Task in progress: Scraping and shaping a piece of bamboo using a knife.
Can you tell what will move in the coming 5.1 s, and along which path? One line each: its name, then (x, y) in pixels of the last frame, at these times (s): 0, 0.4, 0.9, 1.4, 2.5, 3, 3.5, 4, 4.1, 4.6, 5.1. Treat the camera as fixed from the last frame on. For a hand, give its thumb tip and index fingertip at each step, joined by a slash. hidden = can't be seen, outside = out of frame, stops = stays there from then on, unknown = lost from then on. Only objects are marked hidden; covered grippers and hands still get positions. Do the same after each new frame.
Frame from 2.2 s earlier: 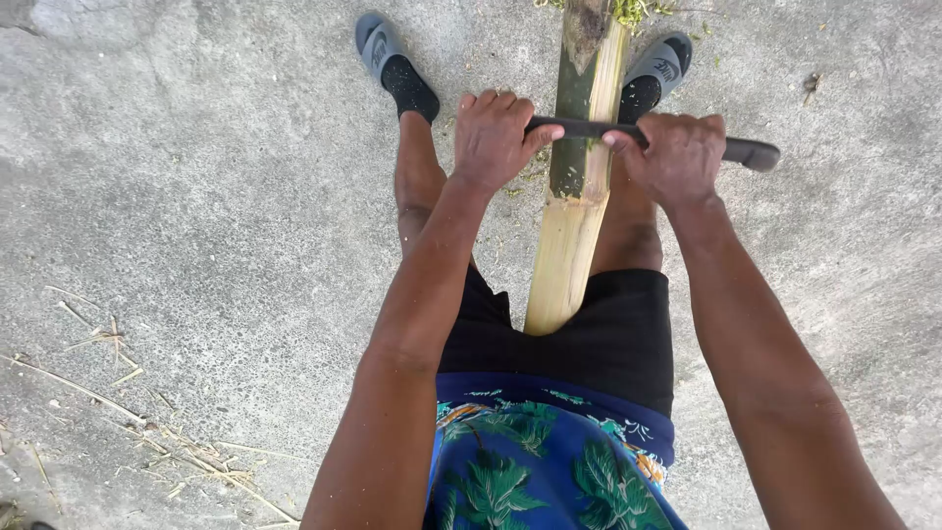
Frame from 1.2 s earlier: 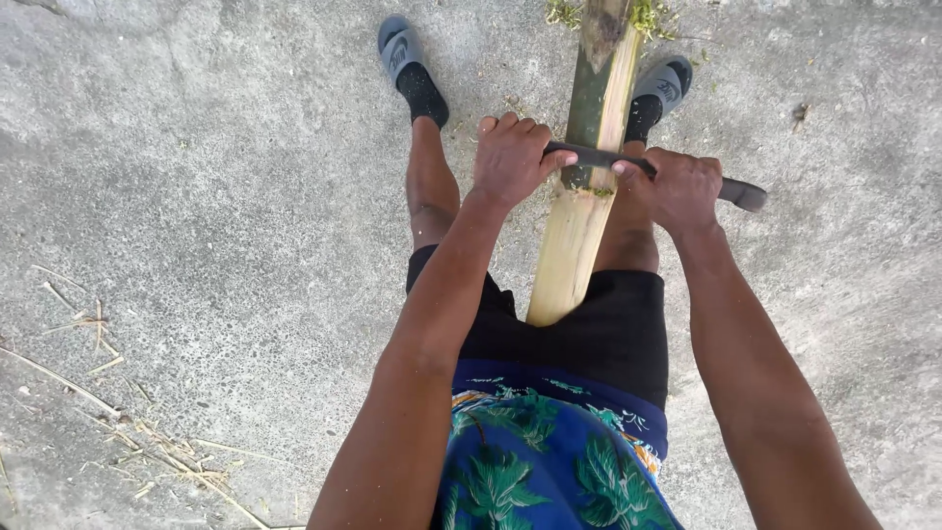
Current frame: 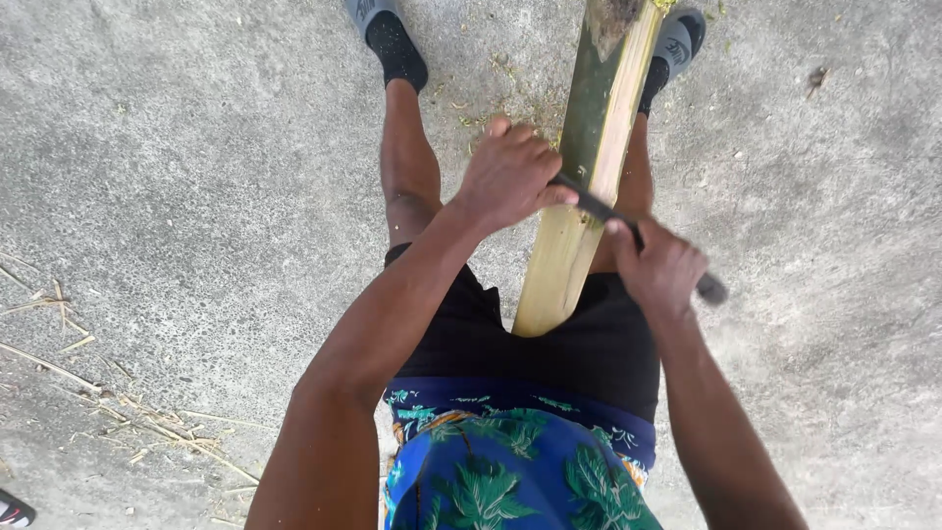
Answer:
machete with black handle: (606, 213) (609, 155) (606, 202) (602, 215) (655, 41) (628, 196) (625, 216) (616, 305) (609, 319) (615, 235) (609, 259)
left hand: (580, 203)/(536, 175) (584, 167)/(544, 135) (585, 187)/(545, 154) (579, 209)/(543, 177) unknown
right hand: (610, 223)/(632, 233) (617, 183)/(642, 207) (613, 205)/(637, 223) (610, 230)/(634, 247) (667, 66)/(711, 88) (621, 197)/(657, 213) (621, 222)/(652, 232) (611, 314)/(635, 316) (617, 333)/(633, 319) (650, 233)/(673, 246) (649, 239)/(672, 267)

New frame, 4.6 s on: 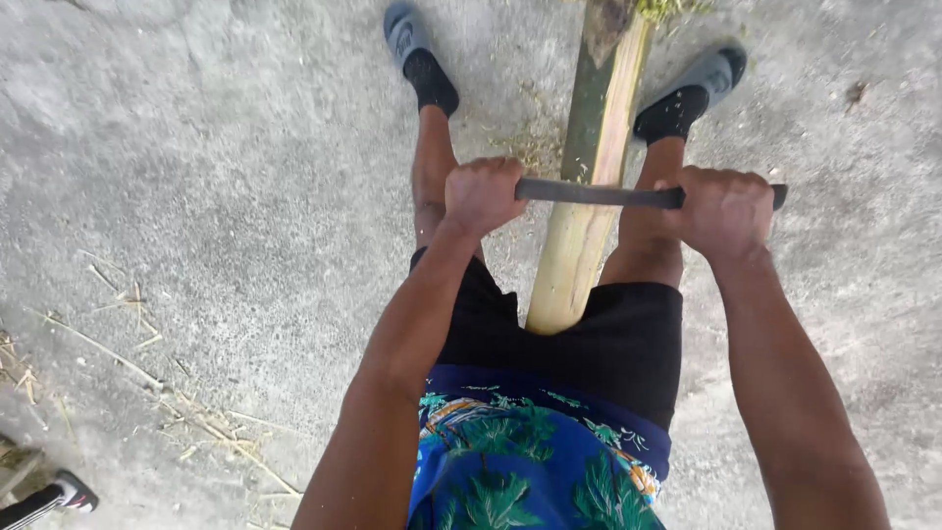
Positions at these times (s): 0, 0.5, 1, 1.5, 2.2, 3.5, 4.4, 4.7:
machete with black handle: (621, 197) (616, 219) (625, 183) (647, 51) (623, 163) (618, 158) (611, 189) (627, 98)
left hand: (527, 198)/(515, 189) (523, 193)/(505, 203) (521, 150)/(510, 155) (528, 42)/(525, 36) (527, 149)/(519, 144) (519, 136)/(512, 136) (528, 148)/(515, 152) (540, 71)/(531, 66)
right hand: (657, 192)/(682, 204) (655, 198)/(681, 224) (669, 166)/(695, 192) (713, 34)/(732, 61) (678, 159)/(689, 168) (663, 148)/(681, 164) (665, 182)/(674, 191) (693, 104)/(702, 125)

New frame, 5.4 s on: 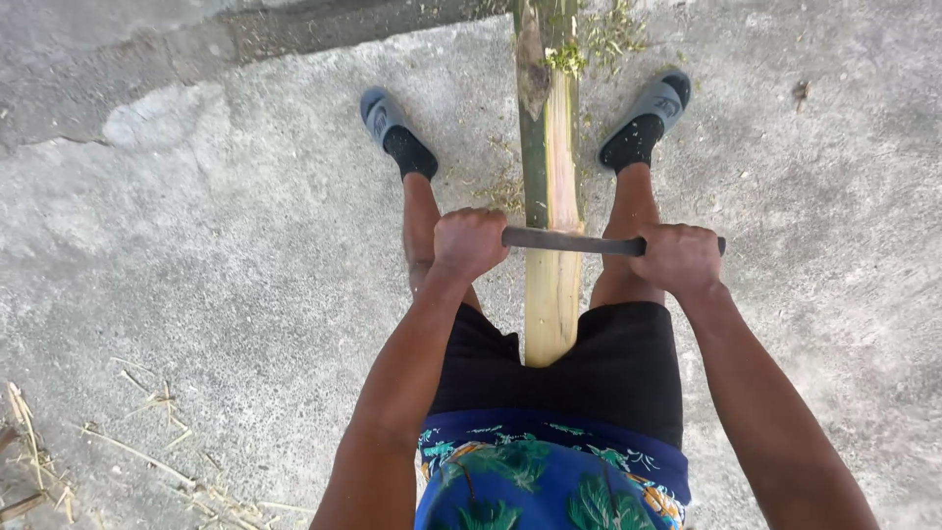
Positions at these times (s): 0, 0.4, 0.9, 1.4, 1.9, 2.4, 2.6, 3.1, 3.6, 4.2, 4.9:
machete with black handle: (583, 244) (586, 136) (573, 219) (588, 85) (587, 218) (600, 43) (598, 148) (606, 196) (610, 197) (602, 225) (597, 222)
left hand: (498, 232)/(492, 232) (493, 130)/(485, 130) (493, 184)/(484, 198) (503, 55)/(505, 49) (514, 192)/(510, 195) (508, 28)/(498, 29) (509, 138)/(502, 137) (506, 193)/(501, 192) (512, 200)/(504, 203) stops
right hand: (630, 238)/(644, 239) (643, 144)/(659, 141) (630, 216)/(630, 221) (630, 115)/(644, 114) (636, 225)/(642, 226) (663, 44)/(671, 48) (662, 143)/(672, 153) (660, 185)/(683, 203) (666, 186)/(686, 204) (663, 201)/(683, 228) (663, 214)/(676, 232)

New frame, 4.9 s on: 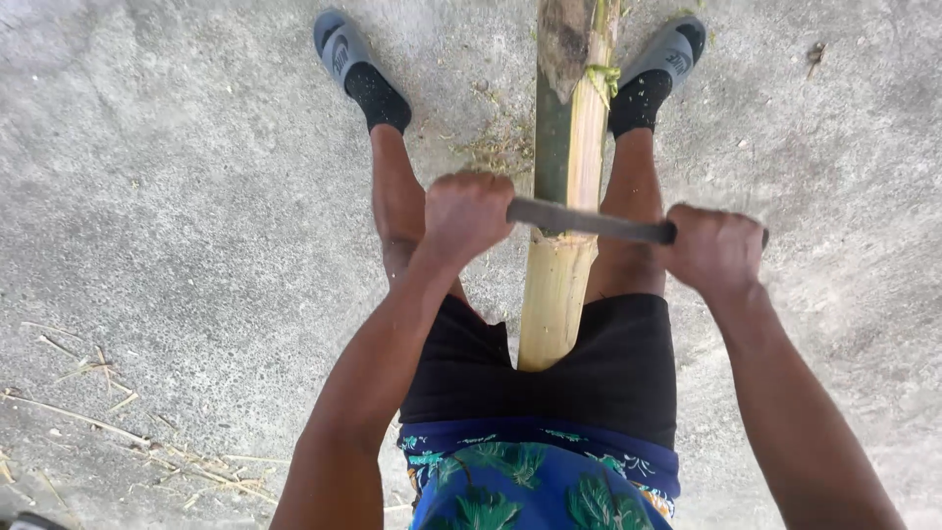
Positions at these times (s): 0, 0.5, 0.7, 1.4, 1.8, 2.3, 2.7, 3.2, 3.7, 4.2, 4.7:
machete with black handle: (601, 224) (614, 81) (603, 201) (604, 189) (593, 143) (601, 219) (593, 115) (591, 120) (600, 187) (591, 222) (596, 112)
left hand: (502, 196)/(493, 202) (497, 71)/(488, 68) (496, 187)/(490, 187) (496, 168)/(487, 174) (482, 117)/(473, 122) (494, 190)/(485, 193) (477, 89)/(471, 93) (473, 101)/(463, 109) (489, 162)/(479, 170) (485, 196)/(474, 205) (479, 89)/(476, 91)
right hand: (670, 217)/(683, 237) (689, 84)/(717, 112) (662, 191)/(687, 214) (645, 183)/(691, 204) (662, 131)/(686, 166) (653, 211)/(680, 234) (646, 109)/(687, 134) (636, 109)/(687, 137) (654, 182)/(682, 200) (644, 215)/(664, 224) (642, 100)/(686, 116)

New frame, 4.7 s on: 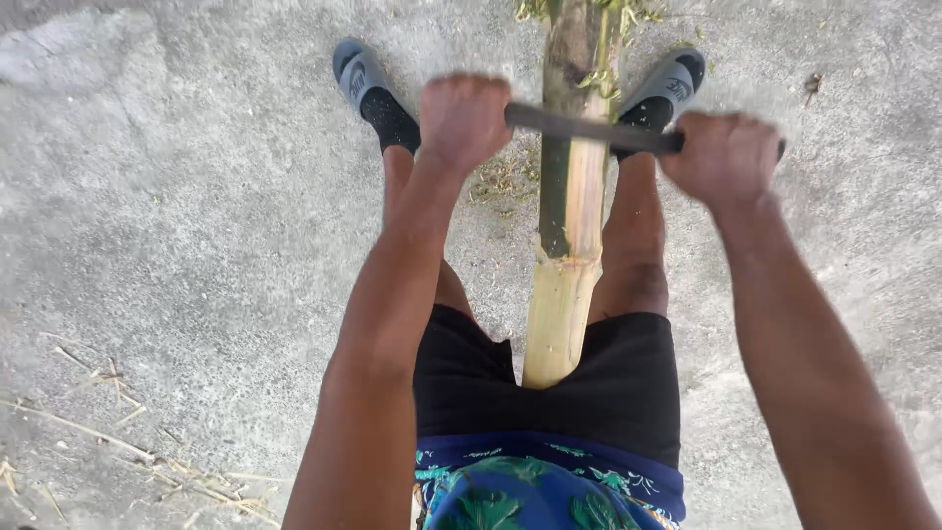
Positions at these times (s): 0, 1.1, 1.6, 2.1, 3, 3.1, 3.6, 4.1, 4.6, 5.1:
machete with black handle: (606, 134) (589, 260) (586, 329) (587, 331) (602, 203) (602, 198) (598, 239) (600, 236) (592, 266) (596, 226)
left hand: (494, 109)/(491, 111) (498, 243)/(493, 248) (501, 318)/(498, 315) (507, 310)/(497, 303) (551, 203)/(505, 186) (556, 203)/(505, 183) (556, 221)/(518, 200) (563, 238)/(520, 202) (557, 257)/(515, 223) (571, 208)/(529, 173)
right hand: (651, 124)/(693, 141) (644, 265)/(651, 263) (627, 331)/(648, 334) (622, 355)/(641, 346) (616, 214)/(658, 228) (617, 212)/(659, 222) (619, 247)/(652, 258) (620, 255)/(648, 267) (612, 284)/(635, 293) (620, 247)/(643, 262)

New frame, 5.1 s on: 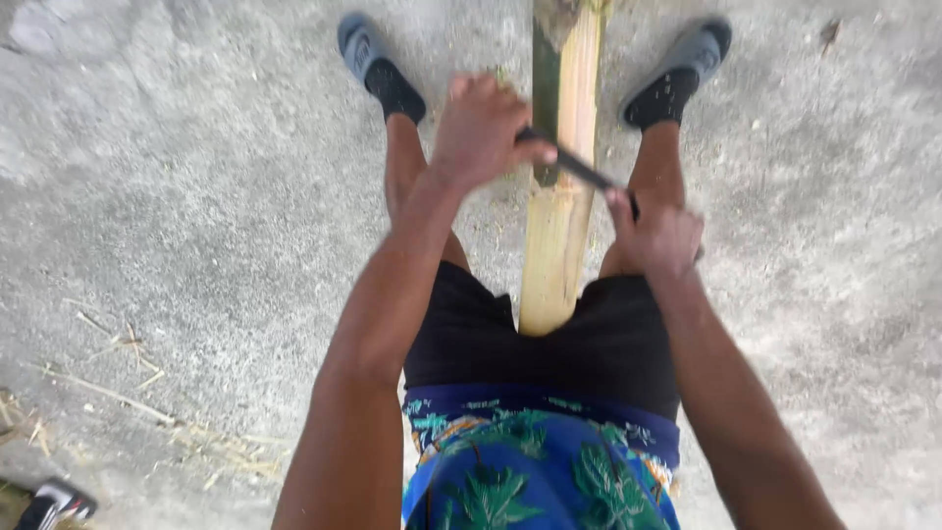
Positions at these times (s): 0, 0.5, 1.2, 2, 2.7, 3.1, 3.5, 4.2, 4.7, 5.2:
machete with black handle: (583, 172) (585, 131) (582, 144) (575, 116) (582, 150) (595, 198) (591, 171) (583, 243) (591, 241) (591, 196)
partly peeled bamboo pole: (564, 147) (564, 147) (564, 147) (564, 147) (564, 147) (564, 147) (564, 147) (575, 115) stops
left hand: (554, 151)/(512, 116) (553, 132)/(501, 102) (563, 150)/(518, 113) (529, 117)/(481, 88) (530, 153)/(492, 141) (542, 191)/(505, 171) (527, 167)/(499, 145) (608, 311)/(594, 302) (611, 315)/(595, 307) (616, 312)/(602, 305)
right hand: (609, 195)/(633, 211) (609, 153)/(639, 174) (607, 169)/(631, 191) (602, 131)/(646, 152) (613, 162)/(665, 181) (620, 206)/(661, 221) (620, 193)/(653, 185) (611, 273)/(654, 259) (630, 273)/(674, 257) (623, 240)/(659, 205)

